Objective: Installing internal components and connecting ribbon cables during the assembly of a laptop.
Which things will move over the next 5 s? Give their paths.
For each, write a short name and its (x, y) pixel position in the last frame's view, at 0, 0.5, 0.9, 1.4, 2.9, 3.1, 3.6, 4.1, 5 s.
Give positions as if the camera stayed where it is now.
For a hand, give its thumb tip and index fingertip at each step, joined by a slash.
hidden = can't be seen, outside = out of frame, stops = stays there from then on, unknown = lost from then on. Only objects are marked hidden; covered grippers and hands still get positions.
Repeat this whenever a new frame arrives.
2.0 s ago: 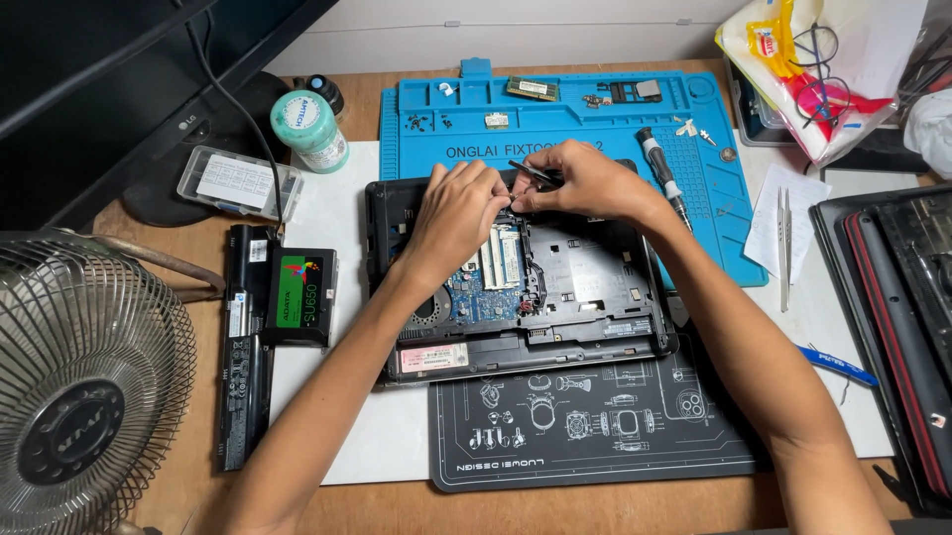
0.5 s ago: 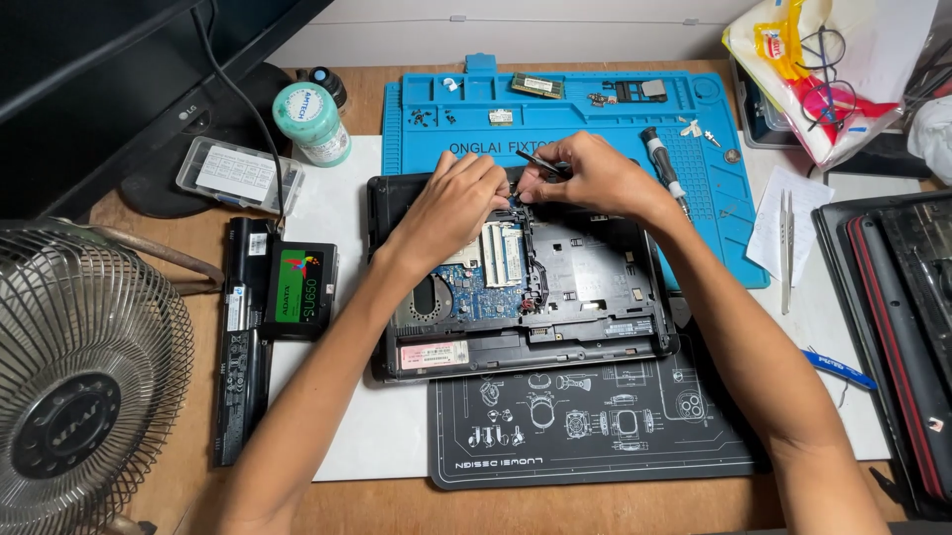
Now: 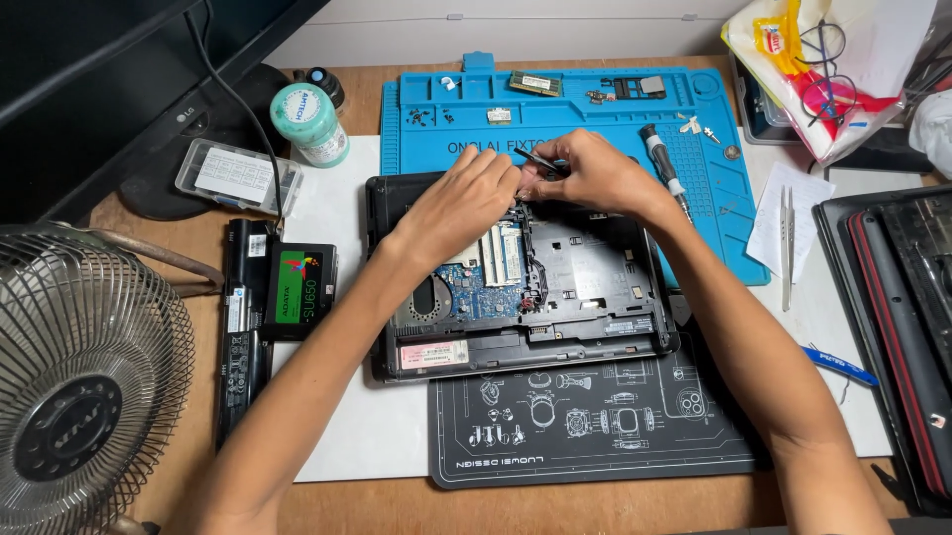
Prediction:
thin black pry tool: (540, 160) (542, 158) (558, 143) (615, 169) (669, 255) (668, 255) (681, 254) (681, 250) (684, 243)
left hand: (514, 196)/(498, 199) (508, 191)/(498, 195) (483, 186)/(481, 173) (402, 226)/(376, 195) (388, 243)/(363, 213) (388, 246)/(367, 216) (388, 244)/(368, 214) (399, 251)/(359, 212) (389, 261)/(358, 218)
right hand: (523, 190)/(537, 191) (522, 188)/(535, 188) (532, 171)/(538, 171) (600, 191)/(605, 186) (640, 248)/(650, 251) (639, 245)/(650, 250) (666, 248)/(657, 250) stops

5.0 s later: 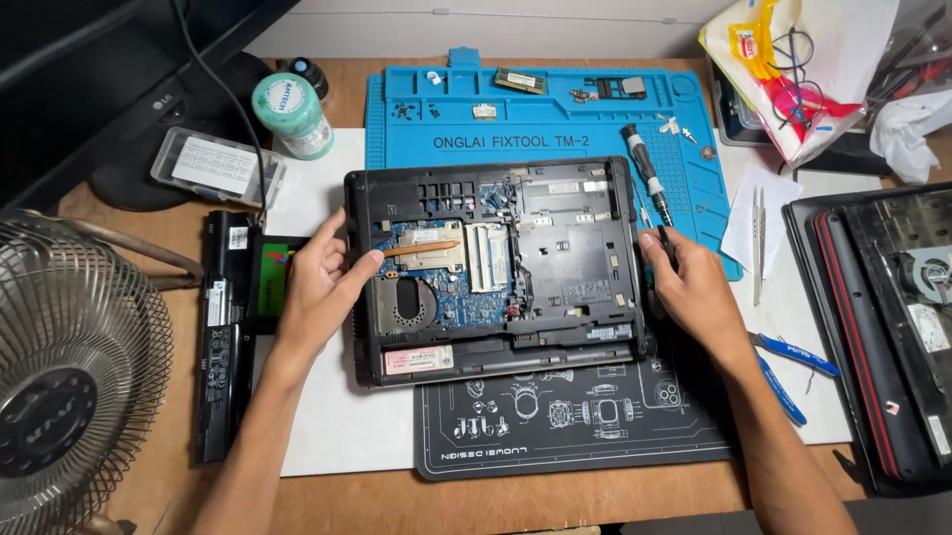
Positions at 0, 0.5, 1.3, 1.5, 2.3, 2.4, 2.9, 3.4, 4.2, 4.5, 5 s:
open black laptop: (498, 272) (490, 324) (489, 346) stops
thin black pry tool: (663, 241) (653, 263) (640, 283) (640, 281) (641, 281) (661, 266) (618, 225) stops
left hand: (375, 256)/(344, 212) (374, 246)/(344, 251) (381, 254)/(328, 251) (381, 254)/(327, 252) (388, 238)/(339, 223) (393, 234)/(349, 219) (411, 224)/(388, 215) (486, 275)/(489, 267) (484, 292)/(490, 289) stops
right hand: (647, 244)/(636, 248) (642, 267)/(652, 304) (639, 291)/(659, 321) (638, 288)/(663, 317) (640, 289)/(671, 314) (638, 271)/(663, 300) (640, 255)/(641, 202) (546, 249)/(537, 234) (517, 273)/(522, 273) (516, 268)/(519, 267) (517, 273)/(512, 269)

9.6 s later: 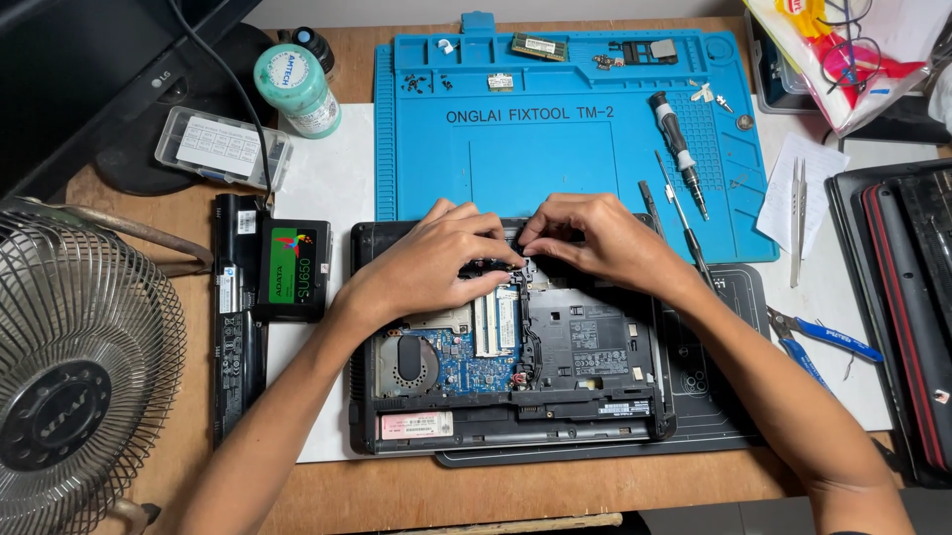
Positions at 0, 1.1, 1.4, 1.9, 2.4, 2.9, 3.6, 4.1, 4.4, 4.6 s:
left hand: (508, 278)/(514, 270) (516, 240)/(522, 237) (529, 241)/(532, 243) (527, 240)/(522, 242) (519, 238)/(514, 243) (519, 242)/(509, 247) (521, 238)/(511, 245) (521, 240)/(522, 245) (515, 258)/(520, 252) (516, 272)/(516, 271)
right hand: (527, 249)/(524, 246) (542, 241)/(542, 241) (566, 220)/(568, 217) (572, 210)/(572, 205) stops

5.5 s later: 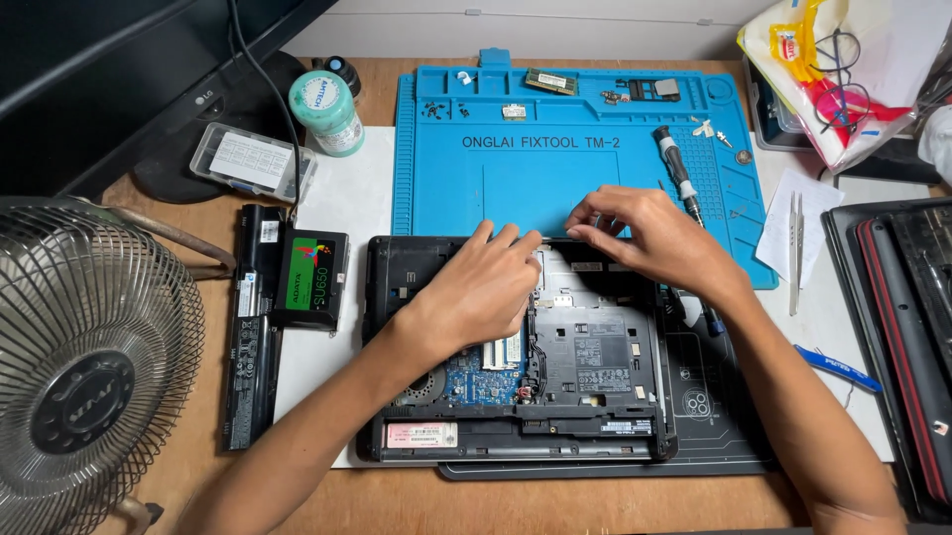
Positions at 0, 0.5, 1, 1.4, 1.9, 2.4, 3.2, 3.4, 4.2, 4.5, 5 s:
left hand: (513, 288)/(519, 278) (492, 274)/(530, 269) (495, 264)/(530, 263) (497, 266)/(524, 261) (491, 294)/(516, 265) (497, 300)/(522, 255) (510, 267)/(524, 242) (509, 259)/(521, 241) (506, 258)/(522, 246) (506, 261)/(524, 246) (506, 267)/(526, 249)
right hand: (572, 233)/(575, 231) (569, 234)/(572, 233) (573, 232)/(576, 230) (576, 230)/(579, 228) (571, 230)/(574, 229) (574, 229)/(576, 228) (598, 221)/(599, 222) (578, 222)/(578, 220) (608, 192)/(606, 189) (606, 189)/(601, 183) (527, 112)/(532, 94)

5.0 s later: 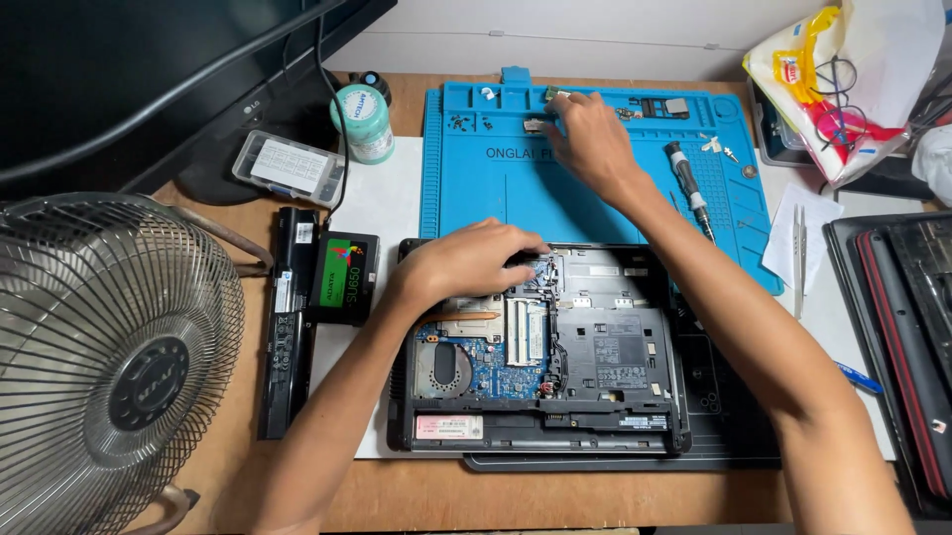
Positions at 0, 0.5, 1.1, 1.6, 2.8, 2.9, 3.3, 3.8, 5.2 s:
small white-labelled wireless card: (534, 125) (526, 125) (544, 152) (562, 228) (554, 250) (555, 249) (553, 249) (554, 253) (541, 263)
left hand: (530, 270)/(547, 254) (527, 221)/(544, 196) (524, 203)/(530, 187) (550, 228)/(561, 215) (549, 237)/(566, 228) (549, 239)/(566, 230) (546, 239)/(567, 230) (546, 245)/(568, 234) (516, 304)/(531, 283)
right hand: (547, 126)/(552, 110) (519, 124)/(544, 108) (540, 159)/(544, 147) (562, 246)/(563, 232) (570, 257)/(564, 260) (569, 256)/(563, 259) (568, 260)/(565, 259) (563, 267)/(561, 261) (556, 282)/(552, 270)

